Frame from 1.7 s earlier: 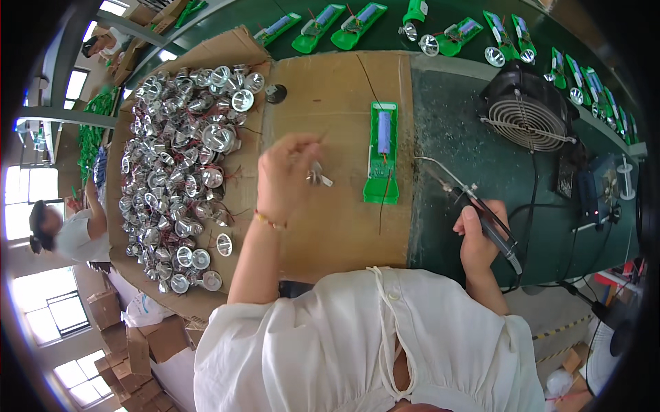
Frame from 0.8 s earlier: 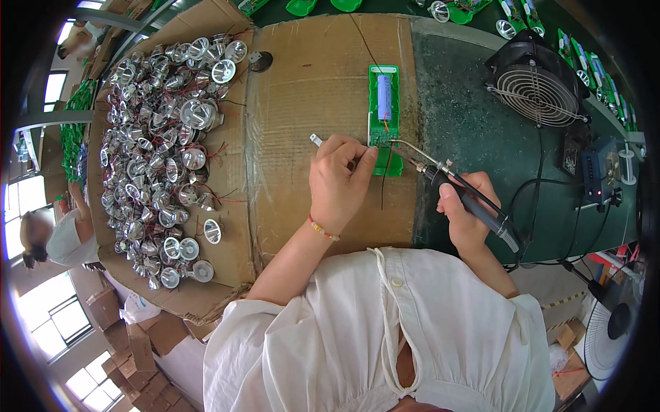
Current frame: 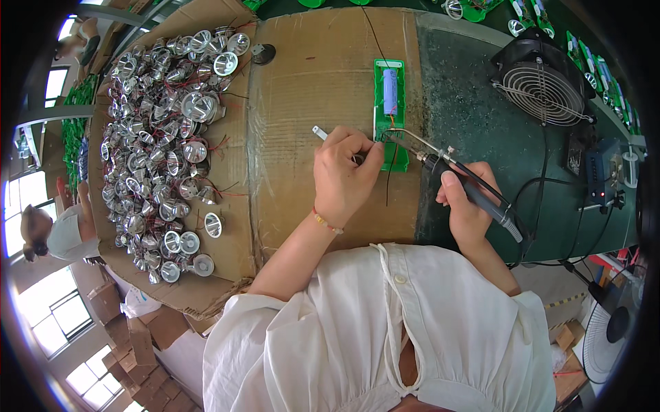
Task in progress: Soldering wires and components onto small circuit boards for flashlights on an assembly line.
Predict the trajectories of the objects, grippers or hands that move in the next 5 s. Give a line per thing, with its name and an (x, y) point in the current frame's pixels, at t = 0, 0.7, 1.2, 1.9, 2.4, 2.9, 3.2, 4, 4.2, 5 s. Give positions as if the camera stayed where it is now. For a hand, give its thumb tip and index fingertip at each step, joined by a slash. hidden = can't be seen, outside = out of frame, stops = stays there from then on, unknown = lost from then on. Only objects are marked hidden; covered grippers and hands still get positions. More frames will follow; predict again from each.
soldering iron with solder feeder: (470, 190) (487, 189) (494, 186) (490, 189) (494, 176) (498, 183) (452, 176) (467, 191) (468, 189) (475, 192)
green flashlight half-shell with battery: (390, 114) (390, 114) (403, 101) outside stops
green flashlight half-shell with battery: outside outside outside outside (380, 111) stops
silver reflector cup with wires: (358, 159) (359, 157) (400, 180) outside stops
silver reflector cup with wires: (263, 55) (263, 55) (263, 55) (263, 55) (263, 55) (302, 119) (333, 173) hidden hidden hidden
left hand: (376, 145)/(372, 151) (373, 148)/(369, 155) (376, 144)/(370, 148) outside (314, 100)/(299, 102) (310, 97)/(302, 86) (331, 140)/(325, 121) (362, 155)/(361, 153) (372, 153)/(369, 152) (367, 148)/(367, 146)
right hand: (445, 175)/(454, 174) (472, 175)/(477, 172) (477, 169)/(481, 168) (465, 174)/(474, 174) (480, 163)/(484, 165) (482, 165)/(485, 166) (443, 170)/(447, 151) (440, 181)/(449, 175) (441, 178)/(450, 173) (456, 177)/(463, 175)

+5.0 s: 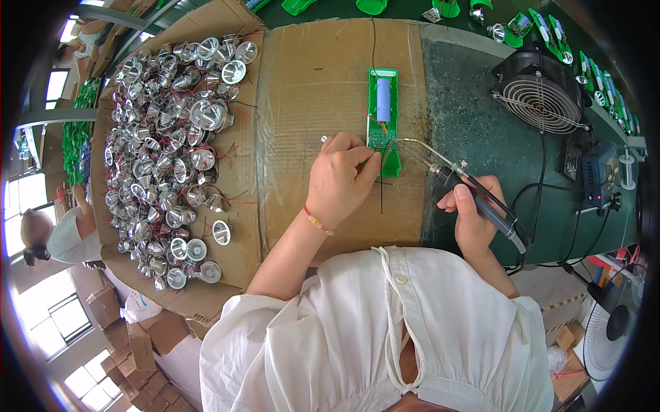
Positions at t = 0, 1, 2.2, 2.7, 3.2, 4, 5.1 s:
soldering iron with solder feeder: (476, 200) (465, 187) (488, 200) (488, 200) (488, 189) (499, 187) (484, 190)
green flashlight half-shell with battery: (372, 6) hidden outside (391, 10) (391, 105) stops
small white rectangular piece: (324, 139) (324, 139) (324, 139) (324, 139) (333, 145) (304, 102) outside
left hand: (374, 158)/(373, 156) (375, 157)/(368, 164) outside (363, 32)/(359, 38) (330, 150)/(329, 132) (324, 87)/(324, 82) outside
right hand: (459, 186)/(465, 184) (438, 175)/(445, 172) (463, 181)/(472, 181) (464, 182)/(471, 182) (474, 172)/(477, 172) (480, 171)/(483, 173) (461, 183)/(478, 173)

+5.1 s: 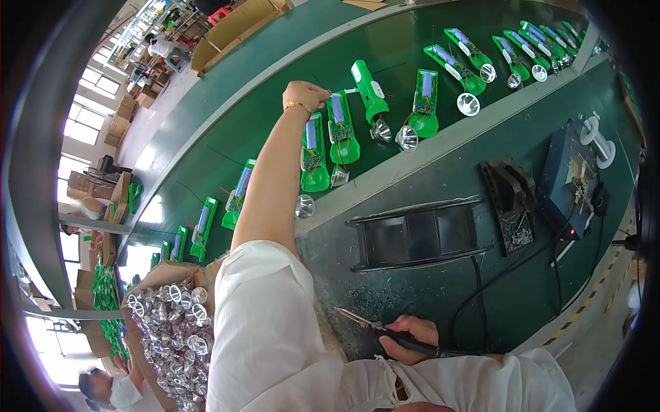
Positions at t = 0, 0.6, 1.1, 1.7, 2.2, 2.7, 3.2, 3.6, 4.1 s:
soldering iron with solder feeder: (404, 339) (402, 342) (400, 342) (410, 333) (427, 316) (436, 308) (437, 308) (435, 315) (427, 343)
green flashlight half-shell with battery: (295, 314) (295, 314) (295, 314) (295, 314) (295, 314) (309, 334) (314, 339) stops
green flashlight half-shell with battery: (239, 193) (239, 193) (239, 193) (255, 185) (236, 261) (225, 296) stops
green flashlight body with white label: (369, 92) (369, 92) (395, 91) (397, 93) (397, 93) (397, 93) (397, 93) (397, 93) hidden
handful of silver reflector cups: hidden hidden hidden hidden hidden (223, 381) (220, 378) (236, 359) (237, 369)
left hand: (326, 95)/(322, 97) (320, 70)/(316, 62) (376, 81)/(383, 77) (256, 175)/(252, 143) (246, 285)/(225, 260) (318, 347)/(309, 344) (223, 365)/(213, 379) (242, 351)/(222, 349) (274, 381)/(271, 369)
right hand: (380, 343)/(389, 332) (378, 346)/(386, 334) (379, 346)/(383, 331) (384, 333)/(392, 321) (400, 312)/(406, 306) (417, 304)/(421, 300) (422, 304)/(424, 301) (421, 311)/(423, 310) (414, 338)/(416, 332)

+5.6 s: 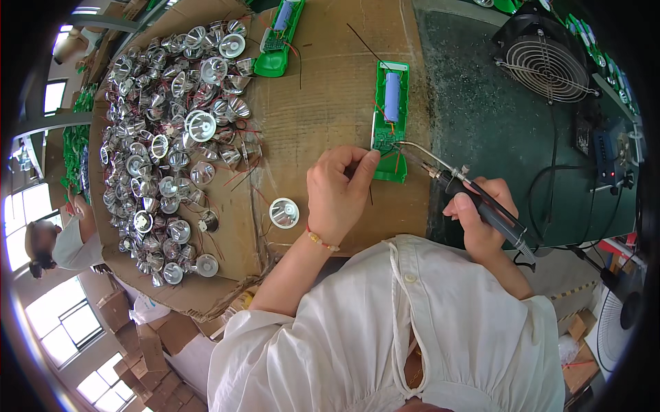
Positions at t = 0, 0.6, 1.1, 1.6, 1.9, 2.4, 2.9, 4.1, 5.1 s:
soldering iron with solder feeder: (481, 204) (478, 204) (484, 202) (478, 196) (474, 192) (485, 192) (505, 183) (515, 182) (475, 215)
green flashlight half-shell with battery: (390, 122) (390, 122) (390, 122) (390, 122) (390, 122) (390, 122) (397, 105) outside hidden
green flashlight half-shell with battery: (278, 37) (278, 37) (278, 37) (278, 37) (278, 37) (278, 37) (278, 37) (384, 138) (383, 129)
silver reflector cup with wires: hidden (354, 168) (354, 166) (352, 167) (352, 166) (352, 164) (376, 189) outside hidden
left hand: (373, 156)/(365, 164) (374, 153)/(365, 160) (373, 153)/(364, 160) (375, 154)/(368, 158) (374, 155)/(367, 161) (373, 152)/(366, 160) (377, 142)/(370, 147) (375, 176)/(368, 148) (366, 167)/(361, 170)
right hand: (457, 198)/(467, 189) (452, 199)/(463, 193) (461, 198)/(472, 190) (457, 188)/(463, 180) (453, 181)/(458, 178) (473, 181)/(477, 175) (489, 166)/(492, 164) (500, 163)/(499, 161) (449, 203)/(459, 194)

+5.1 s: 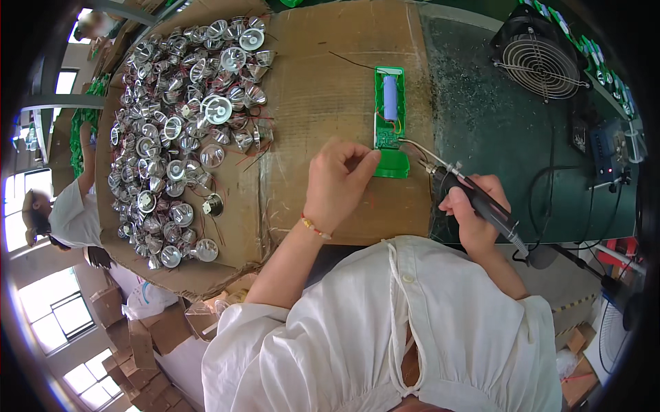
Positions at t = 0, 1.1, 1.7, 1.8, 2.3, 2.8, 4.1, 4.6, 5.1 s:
soldering iron with solder feeder: (477, 202) (479, 193) (487, 201) (489, 201) (486, 201) (482, 200) (508, 184) (505, 181) (505, 177)
green flashlight half-shell with battery: (390, 122) (390, 122) (390, 122) (390, 122) (390, 122) (390, 123) (388, 121) outside outside
silver reflector cup with wires: hidden (362, 188) (351, 175) (349, 173) (365, 180) hidden (359, 195) outside outside
left hand: (372, 156)/(367, 160) (375, 149)/(369, 158) (382, 186)/(384, 177) (380, 192)/(384, 182) (390, 200)/(391, 191) (381, 166)/(376, 163) (371, 163)/(365, 166) outside (437, 3)/outside
right hand: (452, 190)/(461, 183) (461, 179)/(467, 177) (470, 188)/(474, 182) (472, 188)/(476, 182) (470, 190)/(475, 184) (463, 191)/(469, 184) (495, 171)/(499, 168) (484, 168)/(493, 169) (487, 166)/(495, 166)

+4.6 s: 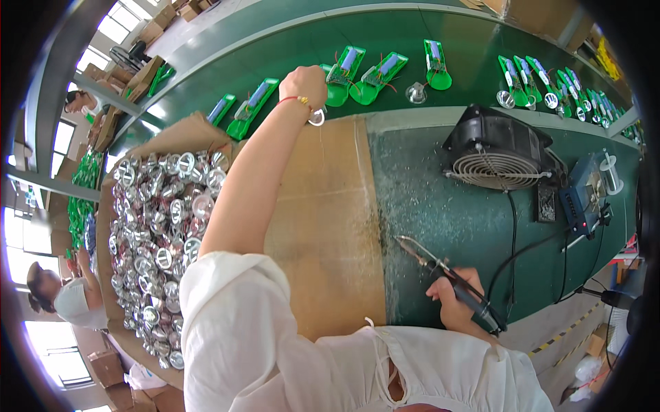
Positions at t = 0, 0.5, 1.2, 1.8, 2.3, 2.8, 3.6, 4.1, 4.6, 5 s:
soldering iron with solder feeder: (461, 286) (460, 284) (466, 274) (462, 281) (458, 281) (458, 281) (456, 279) (457, 276) (470, 275) (470, 275)
green flashlight half-shell with battery: (378, 78) (390, 79) (329, 254) stops
silver reflector cup with wires: (316, 116) (340, 103) stops
left hand: (318, 87)/(317, 90) (389, 103)/(393, 76) (229, 315)/(215, 311) outside unknown
right hand: (439, 280)/(448, 277) (442, 277)/(451, 274) (452, 262)/(454, 260) (440, 265)/(445, 263) (435, 270)/(439, 267) (436, 266)/(440, 263) (439, 267)/(442, 264) (437, 267)/(441, 265) (456, 260)/(455, 262) (455, 261)/(457, 261)

